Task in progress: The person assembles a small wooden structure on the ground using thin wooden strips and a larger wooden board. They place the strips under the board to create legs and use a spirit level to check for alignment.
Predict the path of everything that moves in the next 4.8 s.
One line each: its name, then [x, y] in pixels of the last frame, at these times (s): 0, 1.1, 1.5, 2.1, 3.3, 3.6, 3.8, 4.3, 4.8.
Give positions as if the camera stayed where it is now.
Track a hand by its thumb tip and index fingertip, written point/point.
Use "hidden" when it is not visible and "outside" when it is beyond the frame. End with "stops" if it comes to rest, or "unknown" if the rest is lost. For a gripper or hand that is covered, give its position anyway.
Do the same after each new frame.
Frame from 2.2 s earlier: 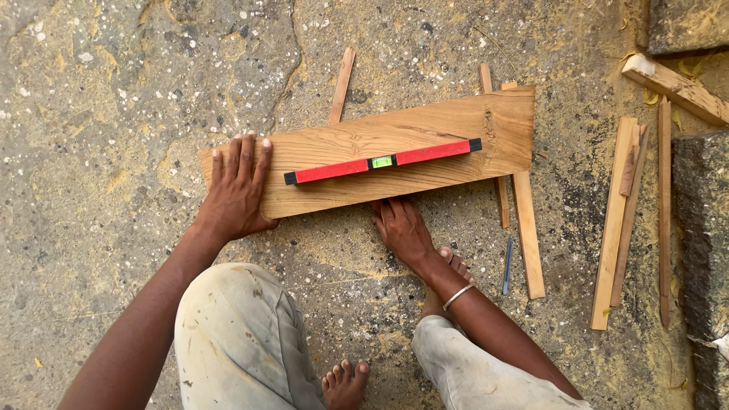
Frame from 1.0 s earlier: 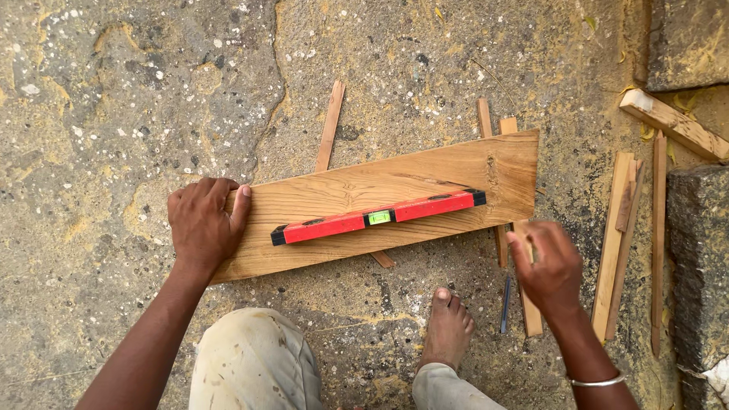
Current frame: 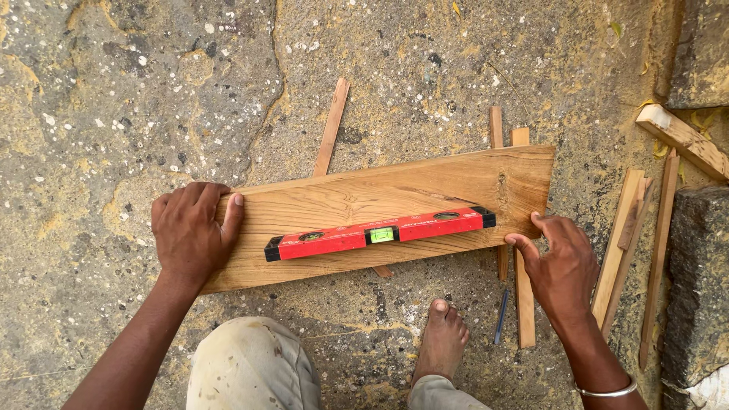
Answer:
wide wooden board: [370, 220] [373, 224] [374, 220] [359, 234] [356, 232] [352, 232] [354, 230] [352, 228] [360, 226]
red spirit level: [382, 233] [382, 233] [382, 233] [375, 250] [376, 247] stops
left hand: [238, 196]/[224, 195] [233, 202]/[221, 207] [222, 213]/[217, 215] [233, 211]/[217, 218] [231, 210]/[216, 218] [228, 211]/[214, 218] [230, 209]/[215, 215] stops
right hand: [506, 243]/[535, 220] [519, 246]/[547, 232] [531, 250]/[557, 234] [367, 259]/[378, 252] [373, 253]/[380, 255] [386, 258]/[401, 265] [455, 242]/[463, 242] [494, 227]/[509, 222] [514, 204]/[518, 208]

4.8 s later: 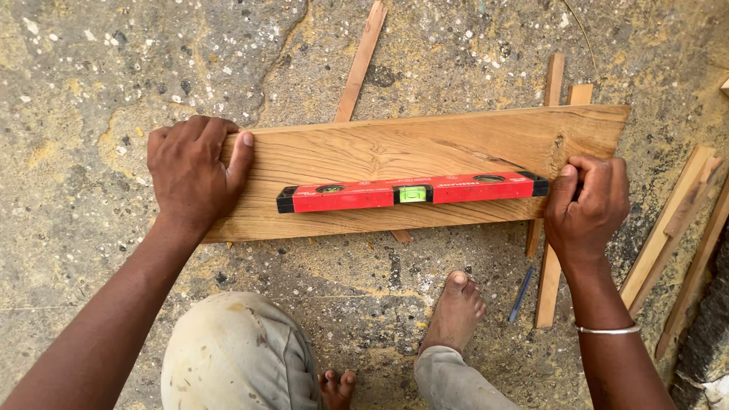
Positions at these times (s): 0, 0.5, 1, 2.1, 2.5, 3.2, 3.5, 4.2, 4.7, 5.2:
left hand: [245, 135]/[229, 138] [244, 135]/[228, 138] [243, 135]/[229, 136] [239, 132]/[224, 133] [249, 177]/[231, 133] [275, 203]/[278, 177] stops
right hand: [572, 163]/[575, 169] [570, 162]/[570, 169] [569, 165]/[570, 164] [532, 186]/[521, 163] [510, 205]/[525, 158] stops

